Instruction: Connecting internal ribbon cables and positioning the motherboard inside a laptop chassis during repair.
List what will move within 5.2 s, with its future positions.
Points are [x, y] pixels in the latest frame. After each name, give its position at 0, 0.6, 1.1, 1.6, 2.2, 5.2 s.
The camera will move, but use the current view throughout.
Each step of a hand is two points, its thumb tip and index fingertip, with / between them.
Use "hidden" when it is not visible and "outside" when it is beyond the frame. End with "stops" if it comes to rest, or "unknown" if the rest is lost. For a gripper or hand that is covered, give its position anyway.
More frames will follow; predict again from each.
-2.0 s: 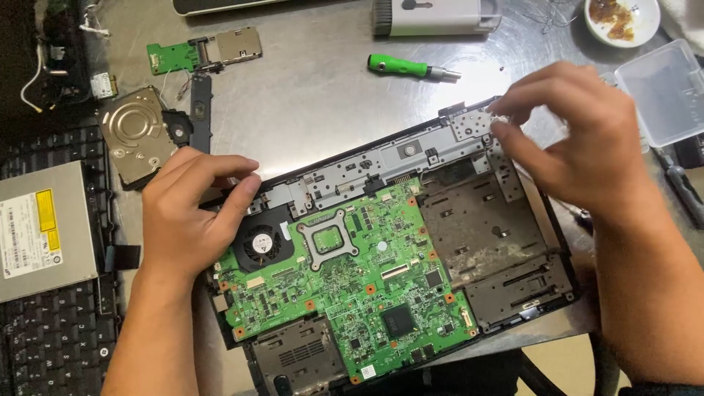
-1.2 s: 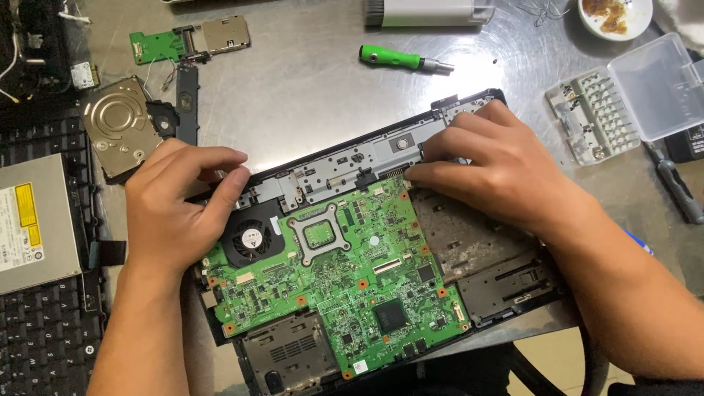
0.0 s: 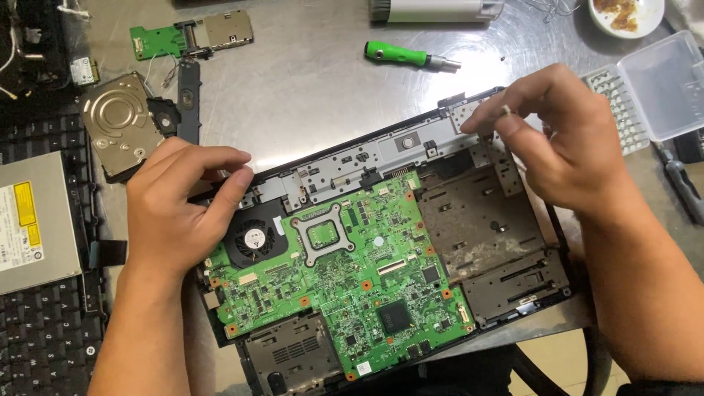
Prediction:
black laptop bottom chassis: [388, 249] [388, 249] [388, 249] [388, 249] [388, 249] [390, 263]
thin internal cable with white connector: [505, 113] [540, 91] [602, 43] [577, 60] [502, 137] hidden
left hand: [248, 166]/[244, 165] [247, 165]/[242, 163] [251, 167]/[241, 162] [248, 165]/[243, 163] [248, 167]/[240, 161] [243, 364]/[220, 335]
right hand: [498, 118]/[506, 111] [540, 95]/[548, 94] [597, 53]/[608, 55] [545, 72]/[548, 69] [510, 151]/[524, 107] [512, 212]/[507, 238]

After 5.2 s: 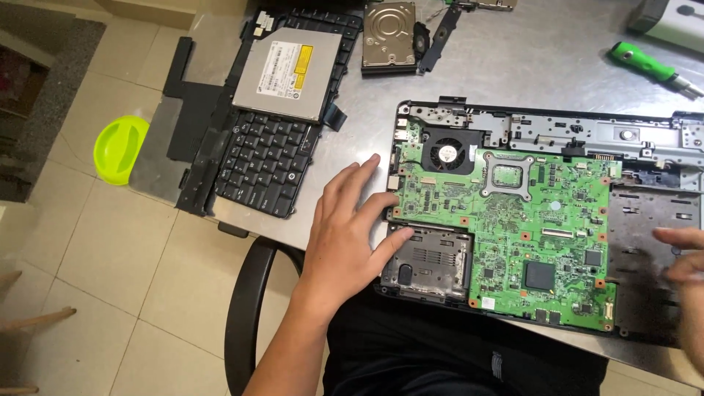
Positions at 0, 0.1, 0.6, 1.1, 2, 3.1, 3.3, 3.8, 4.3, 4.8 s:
black laptop bottom chassis: [567, 218] [564, 220] [547, 215] stops
left hand: [410, 231]/[398, 203] [412, 230]/[397, 200] [414, 226]/[395, 208] [412, 221]/[395, 207] [408, 217]/[394, 206] [412, 214]/[396, 199] [429, 213]/[413, 183] [583, 230]/[606, 209] [574, 233]/[596, 206] [576, 232]/[600, 204]
right hand: [691, 252]/[668, 276] [633, 284]/[637, 262] [557, 314]/[591, 254] [551, 331]/[586, 261] outside outside outside outside outside outside

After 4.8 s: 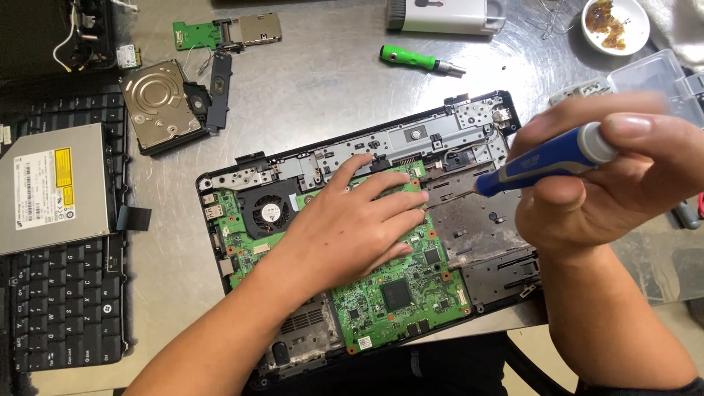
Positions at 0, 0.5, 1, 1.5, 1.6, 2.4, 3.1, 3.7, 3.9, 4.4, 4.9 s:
blue-handled screwdriver: [515, 174] [498, 188] [512, 193] [510, 195] [506, 183] [505, 178] [513, 187] [520, 174] [519, 178] [519, 168] [521, 162]
right hand: [559, 192]/[618, 133] [560, 191]/[580, 160] [559, 249]/[589, 160] [542, 231]/[585, 172] [576, 191]/[595, 137] [544, 176]/[608, 133] [556, 222]/[605, 151] [602, 174]/[618, 132] [567, 192]/[613, 136] [568, 169]/[675, 83] [588, 153]/[656, 99]

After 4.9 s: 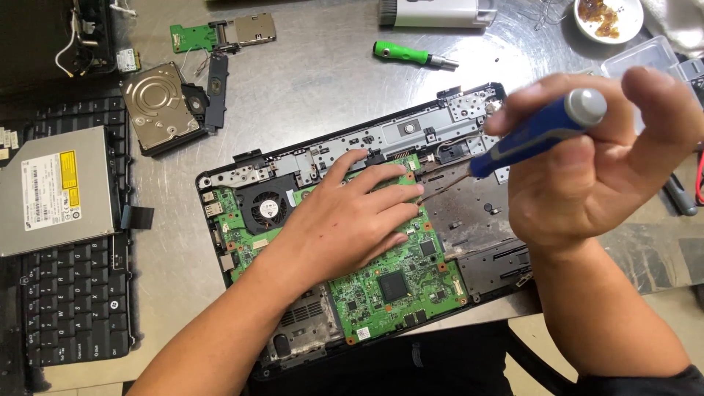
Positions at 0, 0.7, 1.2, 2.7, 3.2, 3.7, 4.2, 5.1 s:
blue-handled screwdriver: [506, 152] [506, 152] [503, 153] [555, 147] [550, 149] [526, 161] [516, 166] [504, 162]
left hand: [406, 238]/[412, 211] [396, 200]/[400, 197] [419, 208]/[422, 195] [425, 186]/[416, 200] [426, 214]/[419, 193] [419, 211]/[417, 197] stops
right hand: [571, 141]/[632, 86] [561, 141]/[621, 89] [586, 142]/[602, 85] [660, 133]/[694, 76] [660, 131]/[692, 77] [622, 152]/[636, 112] [588, 169]/[606, 126] [537, 153]/[610, 81]

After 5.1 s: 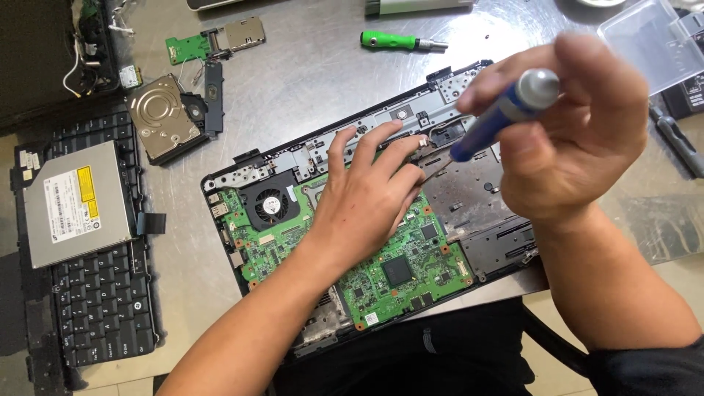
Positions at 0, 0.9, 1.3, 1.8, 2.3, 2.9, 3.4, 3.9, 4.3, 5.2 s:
blue-handled screwdriver: [481, 134] [574, 99] outside outside outside outside [620, 77] [587, 135] [575, 155] [575, 155]
left hand: [418, 193]/[416, 178] [421, 186]/[411, 175] [416, 171]/[409, 196] [598, 76]/[591, 58] [572, 38]/outside [218, 308]/[192, 254] [320, 359]/[232, 282] [311, 349]/[227, 267] [310, 328]/[229, 244] [306, 262]/[281, 202]
right hand: [514, 122]/[572, 41] [672, 69]/outside outside outside outside [702, 17]/[687, 17] unknown

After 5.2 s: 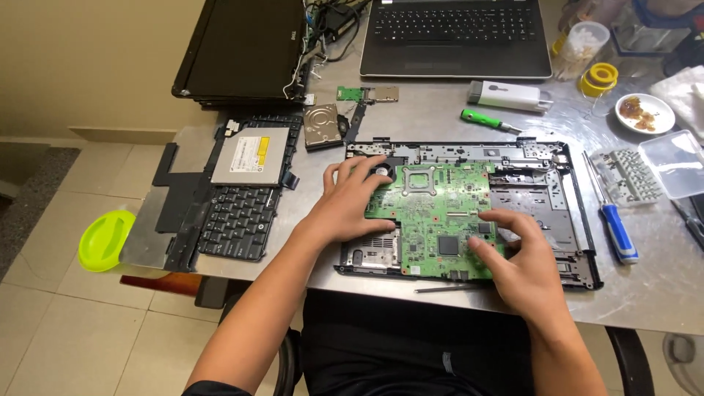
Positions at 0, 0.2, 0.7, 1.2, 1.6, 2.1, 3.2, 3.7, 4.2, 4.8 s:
green laptop motherboard: [432, 215] [431, 214] [442, 203] [441, 199] [429, 180] [420, 154] [377, 81] [367, 64] [388, 71] [405, 94]
thin black plastic strip: [442, 289] [442, 289] [442, 289] [442, 289] [442, 289] [490, 271] [432, 112] [419, 122] [427, 109] hidden
left hand: [391, 230]/[389, 183] [389, 229]/[389, 183] [397, 216]/[395, 175] [404, 214]/[397, 169] [387, 200]/[383, 158] [379, 176]/[377, 139] [352, 128]/[352, 101] [348, 119]/[335, 98] [359, 123]/[332, 101] [371, 133]/[345, 104]
right hand: [470, 241]/[480, 215] [492, 234]/[491, 211] [513, 220]/[521, 201] [539, 222]/[540, 209] [488, 290]/[492, 277] [514, 268]/[515, 264] [463, 113]/[460, 111] [440, 119]/[439, 115] [469, 97]/[440, 104] [468, 126]/[466, 127]

